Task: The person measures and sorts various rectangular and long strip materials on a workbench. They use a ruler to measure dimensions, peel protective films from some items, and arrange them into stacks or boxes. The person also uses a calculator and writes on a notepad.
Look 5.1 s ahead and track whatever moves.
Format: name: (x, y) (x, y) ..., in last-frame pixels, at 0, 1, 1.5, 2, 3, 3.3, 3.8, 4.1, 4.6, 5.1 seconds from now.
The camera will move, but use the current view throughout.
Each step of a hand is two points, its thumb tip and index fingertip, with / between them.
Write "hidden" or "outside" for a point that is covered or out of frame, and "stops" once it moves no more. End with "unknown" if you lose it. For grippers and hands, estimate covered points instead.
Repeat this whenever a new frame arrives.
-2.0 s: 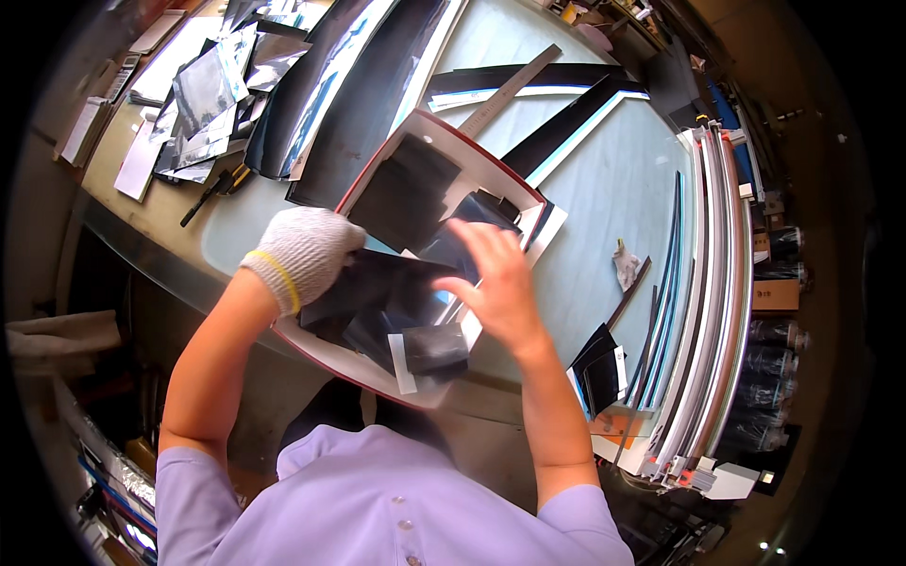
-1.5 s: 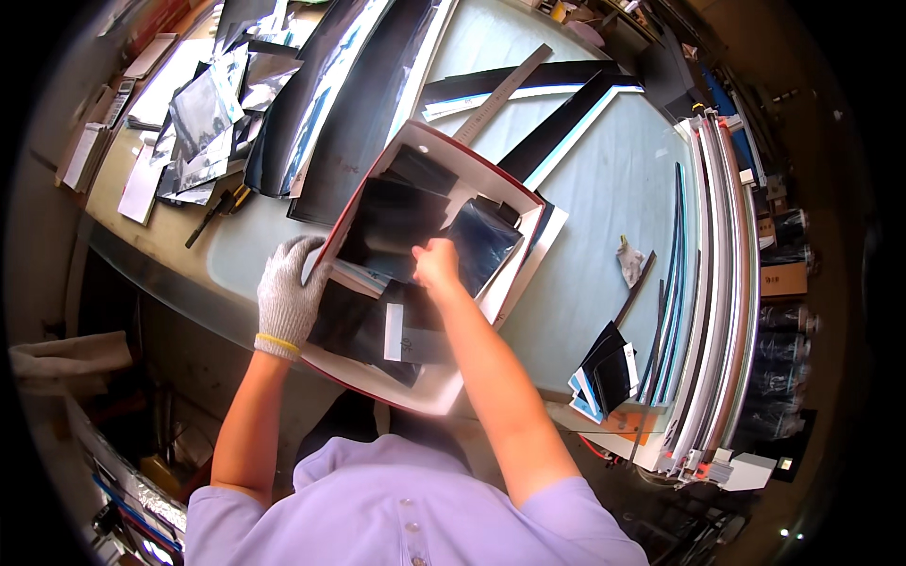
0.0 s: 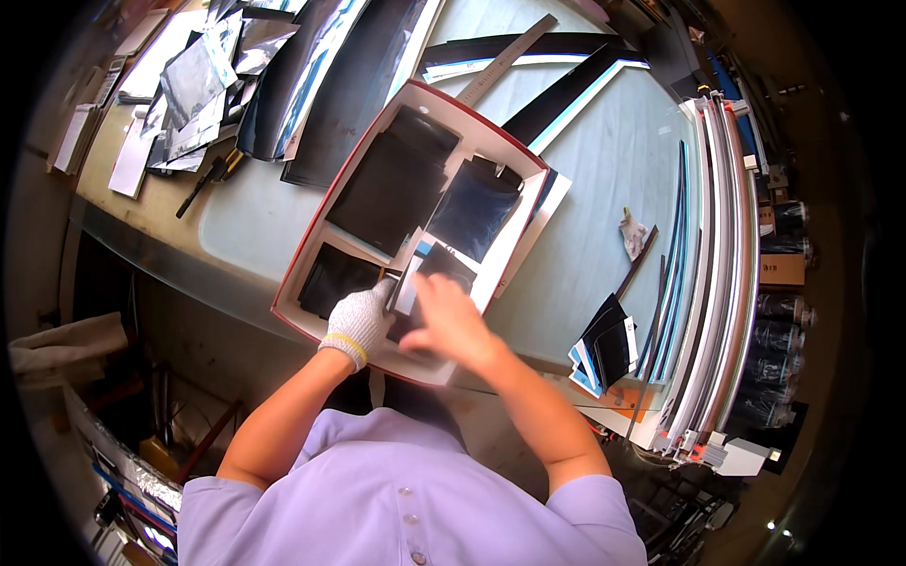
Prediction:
red cardboard box with white interior: (413, 231) (413, 231) (413, 231) (413, 236) (420, 239) (400, 243) (368, 233) (376, 234) (378, 227) (358, 212)
long dark film strip with white edge: (538, 224) (538, 224) (538, 224) (538, 224) (538, 224) (538, 224) (575, 239) (576, 241) (540, 267) (585, 249)
rubber-banded bundle of dark film pieces: (344, 286) (379, 324) (400, 313) (351, 285) (340, 281) stops
left hand: (389, 317)/(385, 283) (366, 308)/(373, 287) (374, 288)/(383, 282) (308, 282)/(303, 263) (316, 285)/(307, 258) (292, 286)/(292, 272) (263, 277)/(262, 260) (273, 272)/(270, 252) (277, 264)/(275, 250) (264, 255)/(259, 245)
right hand: (410, 346)/(417, 275) (436, 309)/(419, 288) (397, 302)/(393, 271) (367, 305)/(374, 303) (421, 340)/(424, 300) (475, 283)/(478, 278) (524, 280)/(521, 285) (533, 291)/(532, 294) (513, 305)/(514, 309) (517, 294)/(515, 296)

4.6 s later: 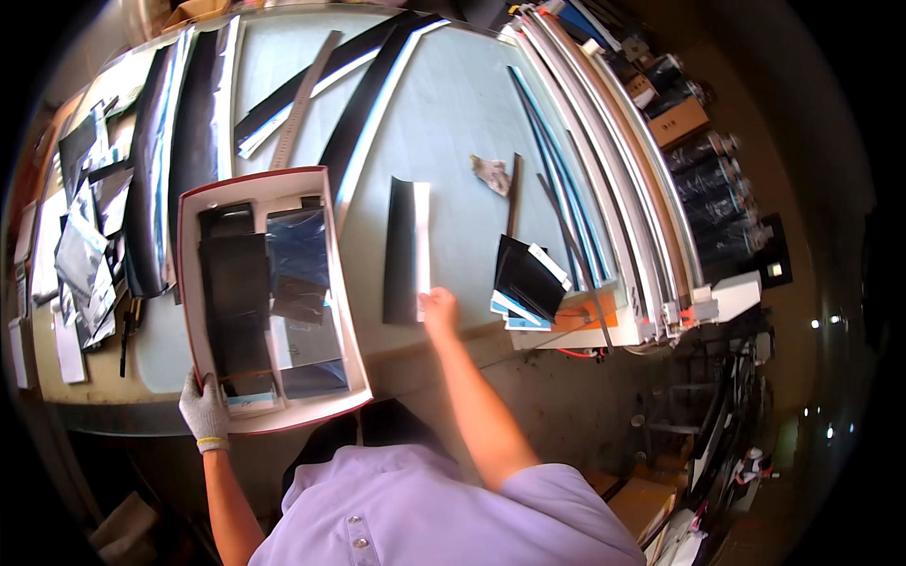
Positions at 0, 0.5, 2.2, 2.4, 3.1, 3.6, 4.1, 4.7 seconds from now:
long dark film strip with white edge: (408, 252) (386, 218) (325, 308) stops
stack of dark film sheets with white and blue edges: (529, 283) (529, 283) (529, 283) (525, 284) (581, 291) (530, 276) (531, 270) (479, 309)
left hand: (205, 374)/(200, 364) (194, 373)/(188, 367) (216, 372)/(209, 361) (198, 371)/(186, 358) (471, 328)/(480, 297) (478, 321)/(487, 294) (493, 315)/(490, 287) (464, 314)/(456, 306)
right hand: (419, 296)/(423, 299) (391, 287)/(393, 290) (406, 286)/(409, 288) (531, 314)/(537, 319) (576, 304)/(578, 297) (552, 288)/(555, 285) (563, 272)/(562, 264) (532, 268)/(538, 260)

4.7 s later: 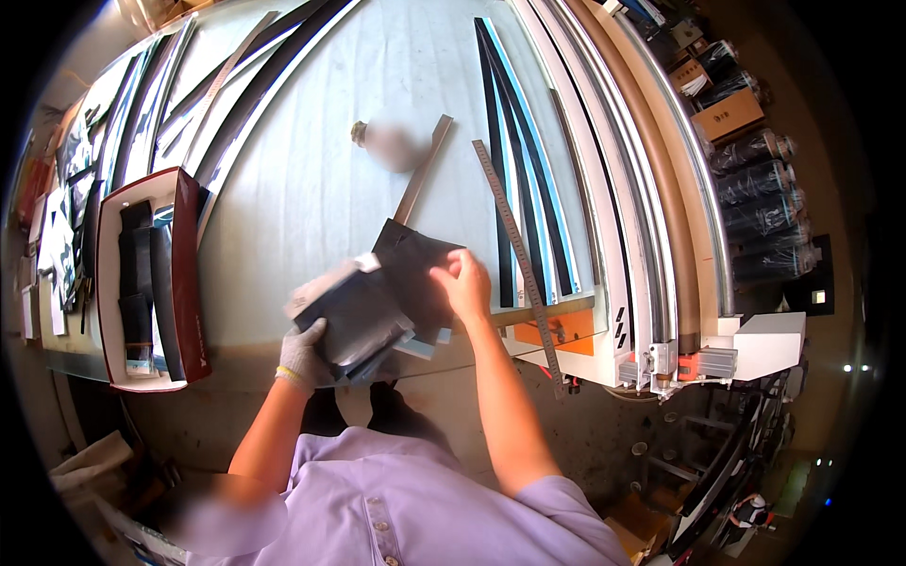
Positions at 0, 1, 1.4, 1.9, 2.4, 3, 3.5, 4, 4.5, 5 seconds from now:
steel ruler: (521, 259) (521, 259) (521, 259) (521, 259) (521, 259) (521, 259) (521, 259) (521, 259) (521, 259) (530, 296)
stack of dark film sheets with white and blue edges: (348, 317) (316, 305) (292, 309) (381, 298) (405, 300) (389, 304) (393, 294) (371, 292) (359, 314) (313, 276)
left hand: (324, 321)/(329, 309) (298, 326)/(298, 305) (284, 332)/(294, 319) (368, 325)/(378, 320) (409, 351)/(402, 352) (352, 342)/(343, 275) (355, 332)/(341, 280) (365, 393)/(305, 313) (318, 313)/(319, 292) (289, 291)/(286, 285)
right hand: (436, 272)/(450, 262) (375, 315)/(387, 289) (440, 276)/(453, 259) (442, 261)/(445, 249) (437, 292)/(437, 281) (428, 306)/(440, 289) (415, 302)/(421, 287) (400, 295)/(400, 290) (416, 308)/(423, 291) (542, 412)/(552, 400)

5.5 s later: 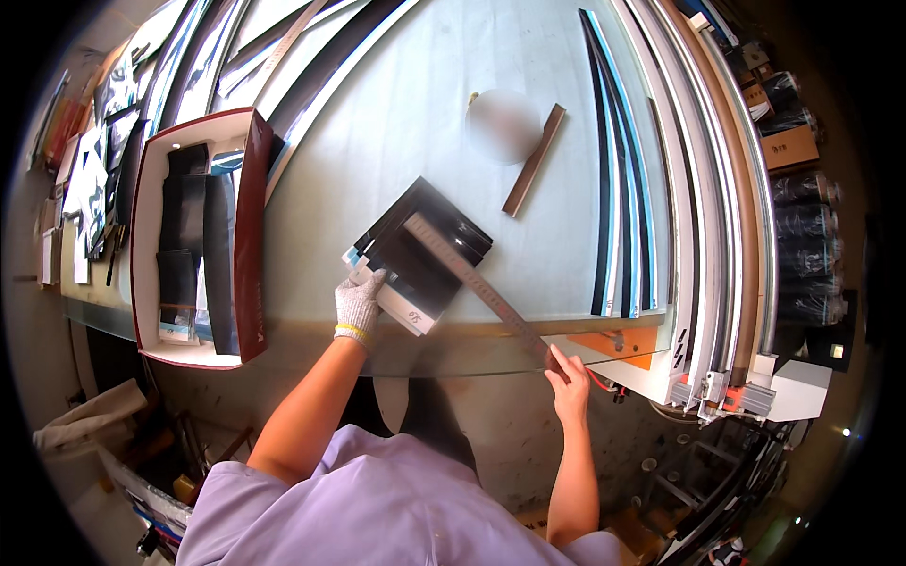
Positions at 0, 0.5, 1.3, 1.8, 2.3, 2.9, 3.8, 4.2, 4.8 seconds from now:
steel ruler: (486, 293) (481, 288) (481, 288) (502, 270) (492, 289) (492, 288) (561, 261) stops
stack of dark film sheets with white and blue edges: (419, 255) (418, 256) (417, 255) (410, 269) (406, 278) (407, 279) (413, 263) (410, 261) (410, 246)
left hand: (382, 273)/(378, 268) (382, 273)/(378, 271) (381, 271)/(378, 268) (369, 294)/(371, 293) (336, 327)/(340, 325) (334, 326)/(337, 329) (362, 300)/(363, 303) (395, 307)/(360, 259) (377, 282)/(355, 237)
right hand: (548, 375)/(556, 348) (549, 358)/(552, 330) (548, 356)/(551, 329) (554, 352)/(561, 324) (551, 357)/(555, 330) (554, 352)/(558, 327) (569, 307)/(578, 283) (455, 255)/(470, 224) (466, 254)/(464, 245)

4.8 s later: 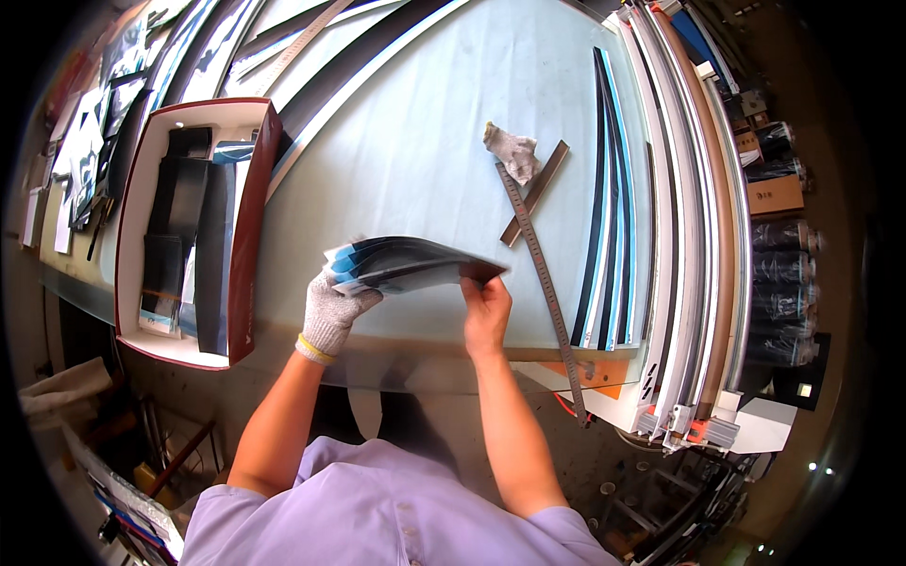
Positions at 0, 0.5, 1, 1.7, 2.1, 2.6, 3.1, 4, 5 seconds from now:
steel ruler: (546, 286) (546, 286) (546, 286) (539, 273) (558, 339) (456, 286) (464, 286) (465, 285) (519, 285)
stack of dark film sheets with white and blue edges: (411, 265) (436, 264) (439, 257) (366, 251) (367, 259) stops
left hand: (375, 297)/(357, 249) (394, 285)/(399, 260) (394, 278)/(397, 258) (346, 283)/(343, 280) (349, 295)/(343, 287) (347, 296)/(343, 292) stops
right hand: (463, 279)/(461, 270) (462, 274)/(473, 255) (481, 264)/(481, 248) (563, 391)/(576, 392) (554, 435)/(569, 412) (521, 373)/(524, 345) (524, 372)/(529, 345) (525, 370)/(527, 342) (441, 258)/(448, 257)

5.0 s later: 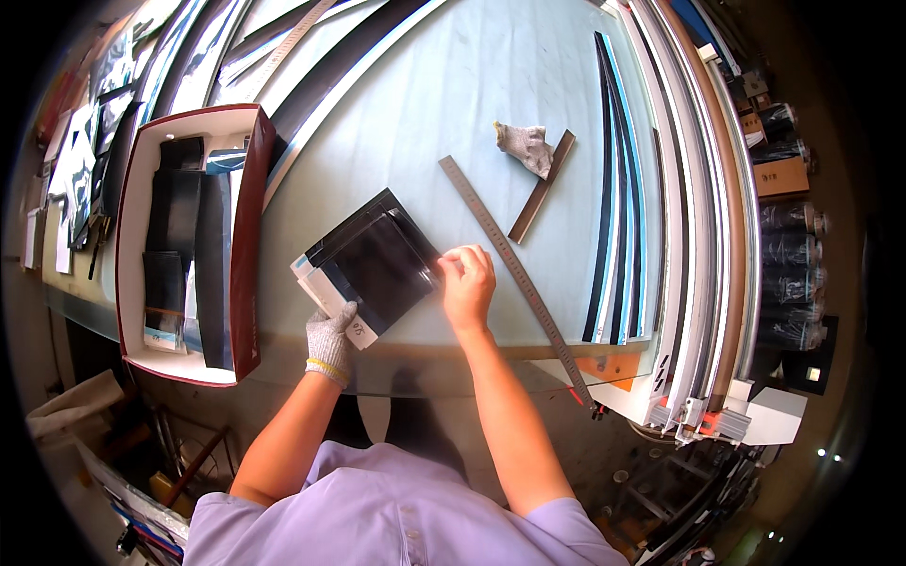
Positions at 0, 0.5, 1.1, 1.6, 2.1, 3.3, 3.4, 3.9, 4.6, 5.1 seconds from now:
steel ruler: (518, 275) (518, 275) (513, 288) (509, 272) (513, 283) (513, 283) (513, 283) (513, 283) (524, 330) (435, 284)
stack of dark film sheets with white and blue edges: (368, 266) (344, 255) (341, 255) (341, 255) (341, 255) (404, 270) (407, 287) (413, 283) (375, 249) (378, 250)
dark film sheet with blue edge: hidden (488, 241) (474, 250) (476, 367) (165, 246) (168, 264) stops
left hand: (353, 307)/(347, 296) (310, 293)/(312, 288) (454, 331)/(459, 284) (425, 398)/(445, 383) (171, 315)/(161, 286) (341, 306)/(341, 284) (349, 308)/(353, 289) (370, 296)/(369, 283) (358, 275)/(353, 277) (360, 277)/(357, 278)
right hand: (446, 258)/(454, 256) (558, 256)/(560, 256) (540, 396)/(564, 381) (547, 387)/(560, 372) (426, 255)/(449, 228) (446, 290)/(449, 274) (449, 289)/(449, 276) (452, 306)/(460, 276) (551, 433)/(566, 411) (503, 374)/(505, 343)

